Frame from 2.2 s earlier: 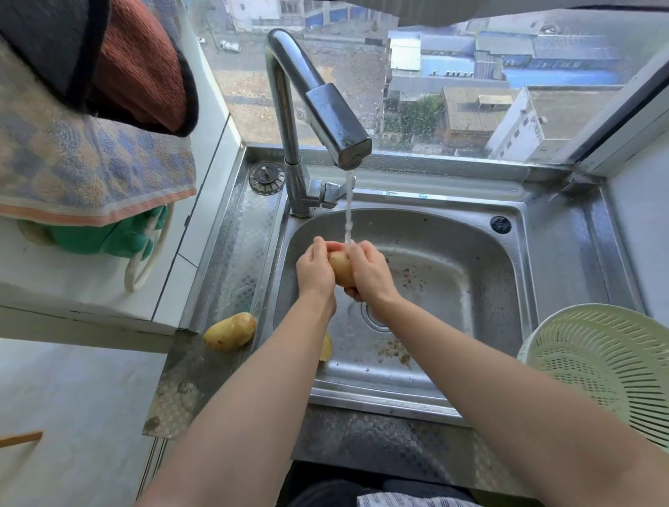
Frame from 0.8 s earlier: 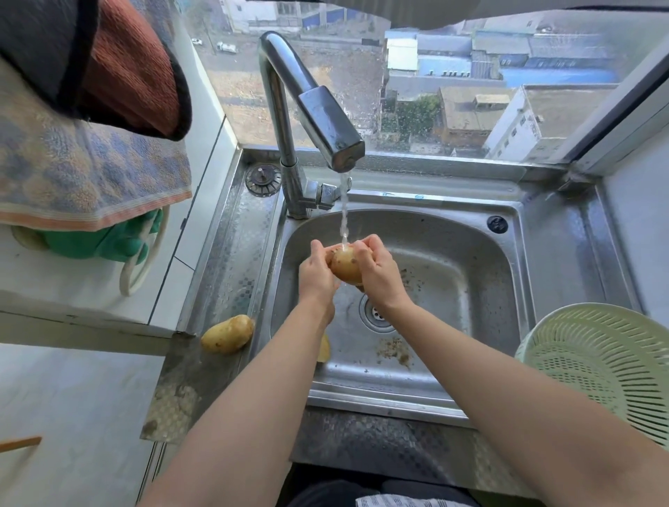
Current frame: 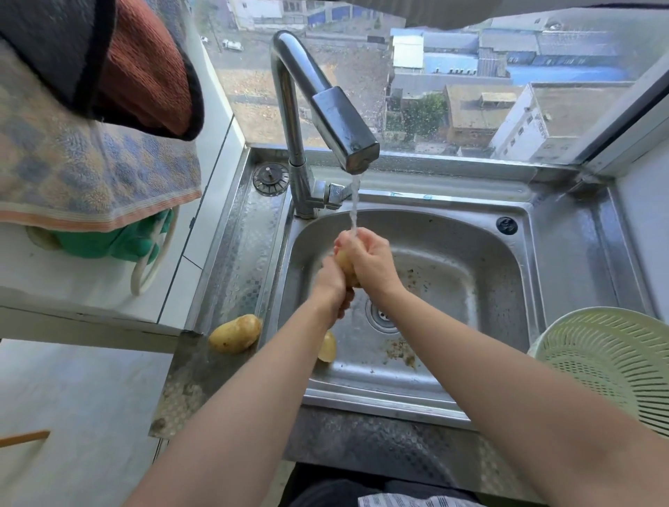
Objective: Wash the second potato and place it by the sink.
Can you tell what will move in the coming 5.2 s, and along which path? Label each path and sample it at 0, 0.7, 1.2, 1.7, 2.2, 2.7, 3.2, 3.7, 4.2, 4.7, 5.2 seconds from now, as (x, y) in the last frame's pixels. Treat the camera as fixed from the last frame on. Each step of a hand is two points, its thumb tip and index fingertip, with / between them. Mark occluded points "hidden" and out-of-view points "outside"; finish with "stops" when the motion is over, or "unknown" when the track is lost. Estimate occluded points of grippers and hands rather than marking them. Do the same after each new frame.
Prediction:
plump yellow potato with a dark blemish: (346, 263) (348, 253) (349, 260) (333, 257) (355, 263) (347, 282) (347, 280) (345, 277) (349, 278) (356, 277) (355, 279)
left hand: (336, 253)/(352, 280) (327, 237)/(350, 263) (321, 245)/(341, 276) (332, 241)/(336, 246) (344, 259)/(356, 253) (337, 257)/(351, 271) (342, 259)/(352, 277) (340, 258)/(344, 265) (333, 261)/(345, 267) (350, 254)/(351, 267) (344, 264)/(353, 267)
right hand: (341, 235)/(337, 245) (355, 228)/(341, 235) (356, 238)/(343, 251) (357, 241)/(346, 267) (367, 249)/(347, 268) (339, 258)/(334, 255) (346, 258)/(350, 264) (350, 256)/(355, 263) (348, 247)/(342, 258) stops

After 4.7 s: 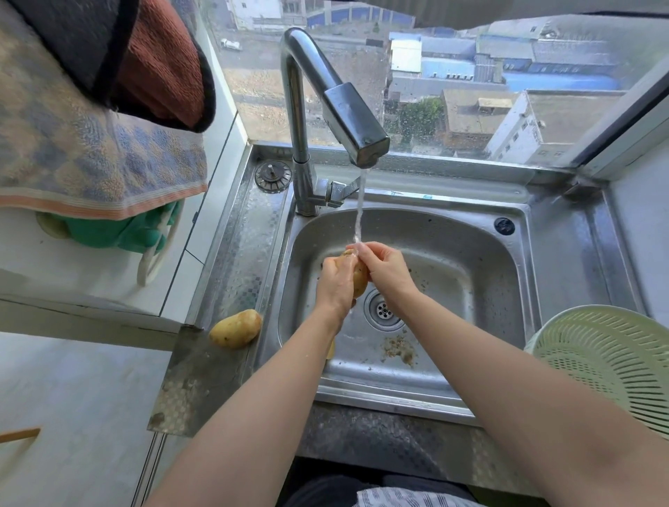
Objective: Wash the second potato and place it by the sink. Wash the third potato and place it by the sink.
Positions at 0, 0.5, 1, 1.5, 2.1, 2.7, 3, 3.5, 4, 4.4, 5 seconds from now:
plump yellow potato with a dark blemish: (356, 274) (356, 276) (352, 266) (277, 275) (243, 291) stops
small yellow potato: (330, 349) (330, 349) (330, 349) (330, 349) (330, 349) (337, 327) (339, 318) (349, 267) (344, 256) (352, 268) (365, 254)
left hand: (352, 251)/(352, 264) (346, 261)/(354, 263) (366, 264)/(354, 259) (292, 279)/(267, 266) (281, 282)/(277, 259) (334, 336)/(323, 321) (343, 305)/(336, 303) (345, 246)/(363, 253) (340, 248)/(353, 256) (341, 244)/(365, 268) (356, 234)/(369, 262)
right hand: (354, 247)/(347, 254) (353, 246)/(342, 253) (355, 241)/(351, 249) (339, 259)/(321, 256) (330, 270)/(321, 271) (354, 304)/(350, 307) (357, 294)/(352, 297) (340, 249)/(332, 243) (334, 248)/(326, 247) (343, 235)/(340, 248) (374, 230)/(357, 239)

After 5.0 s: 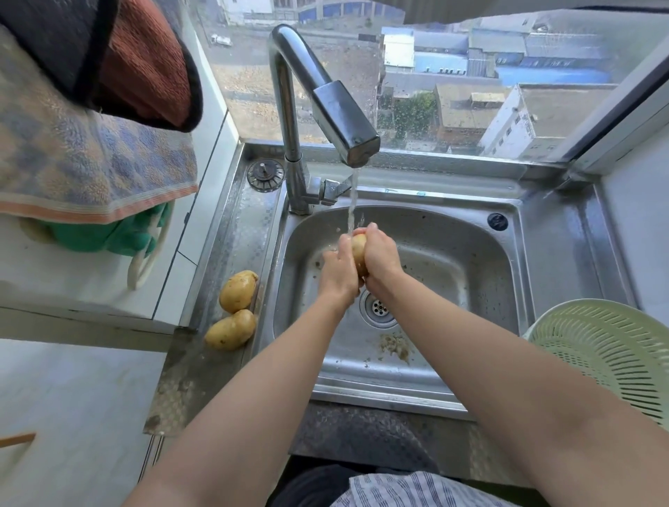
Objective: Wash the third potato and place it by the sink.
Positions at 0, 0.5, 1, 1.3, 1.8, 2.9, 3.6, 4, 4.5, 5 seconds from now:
small yellow potato: (359, 252) (356, 241) (355, 247) (355, 250) (355, 252) (348, 243) (340, 250) (346, 257) (348, 265) (344, 263)
left hand: (349, 233)/(364, 260) (342, 237)/(358, 257) (353, 243)/(355, 262) (349, 244)/(352, 263) (346, 232)/(357, 256) (327, 226)/(349, 228) (325, 228)/(345, 245) (328, 236)/(348, 247) (332, 241)/(340, 260) (325, 239)/(337, 257)
right hand: (368, 228)/(351, 237) (370, 220)/(351, 237) (367, 227)/(351, 242) (366, 228)/(351, 244) (353, 227)/(351, 247) (341, 240)/(327, 254) (348, 241)/(343, 235) (342, 245)/(323, 245) (345, 248)/(334, 253) (347, 259)/(331, 253)

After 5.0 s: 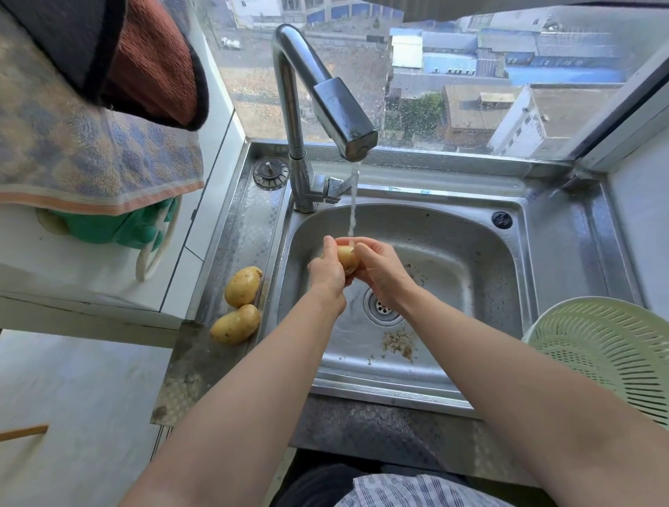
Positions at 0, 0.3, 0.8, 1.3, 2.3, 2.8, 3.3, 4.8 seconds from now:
left hand: (328, 236)/(340, 254) (332, 236)/(338, 256) (328, 233)/(345, 250) (331, 233)/(336, 256) (329, 228)/(322, 250) (325, 223)/(324, 246) (323, 227)/(324, 247) (330, 239)/(357, 250)
right hand: (350, 255)/(334, 250) (345, 249)/(337, 250) (354, 251)/(338, 243) (352, 258)/(333, 250) (343, 242)/(330, 241) (351, 245)/(329, 235) (344, 248)/(326, 242) (352, 228)/(337, 232)

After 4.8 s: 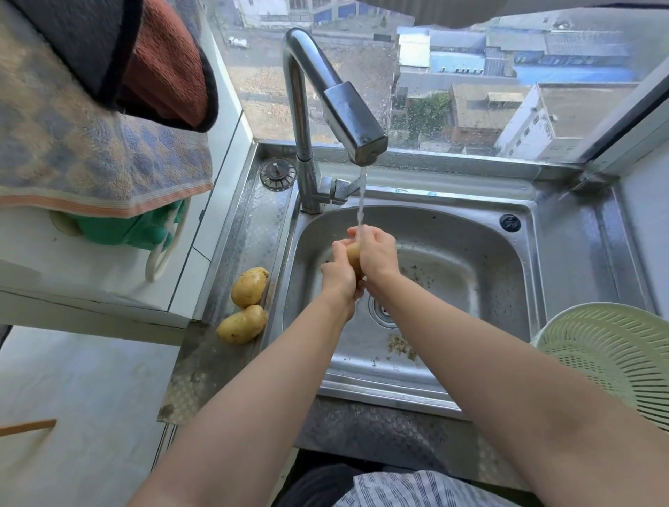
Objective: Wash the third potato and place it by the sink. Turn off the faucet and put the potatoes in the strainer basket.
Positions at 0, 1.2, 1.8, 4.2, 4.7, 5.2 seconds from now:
small yellow potato: (354, 257) hidden (281, 243) (244, 247) (244, 247) (245, 253)
left hand: (337, 241)/(363, 252) (341, 234)/(360, 243) (291, 237)/(274, 235) (306, 180)/(299, 175) (275, 280)/(250, 273) (267, 304)/(228, 270)
right hand: (358, 230)/(344, 234) (352, 232)/(346, 232) (333, 252)/(323, 257) (344, 192)/(347, 189) (282, 249)/(275, 244) (244, 260)/(244, 235)

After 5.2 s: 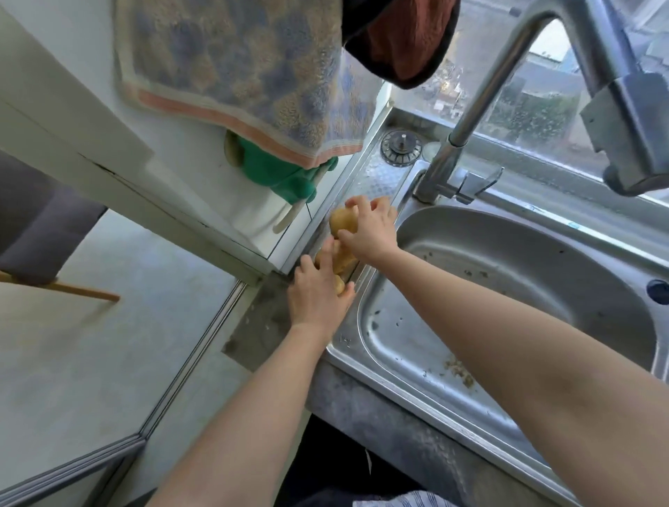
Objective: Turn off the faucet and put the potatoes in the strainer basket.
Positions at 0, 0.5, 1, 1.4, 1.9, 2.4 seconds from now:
plump yellow potato with a dark blemish: (339, 257) (345, 254) (466, 273) outside outside outside
small yellow potato: (345, 222) (371, 226) (488, 287) outside outside outside
left hand: (353, 282)/(327, 235) (348, 267)/(333, 234) (450, 277)/(450, 238) (641, 336)/(639, 283) outside outside
right hand: (343, 229)/(350, 203) (355, 224)/(373, 220) (479, 271)/(519, 275) outside outside outside

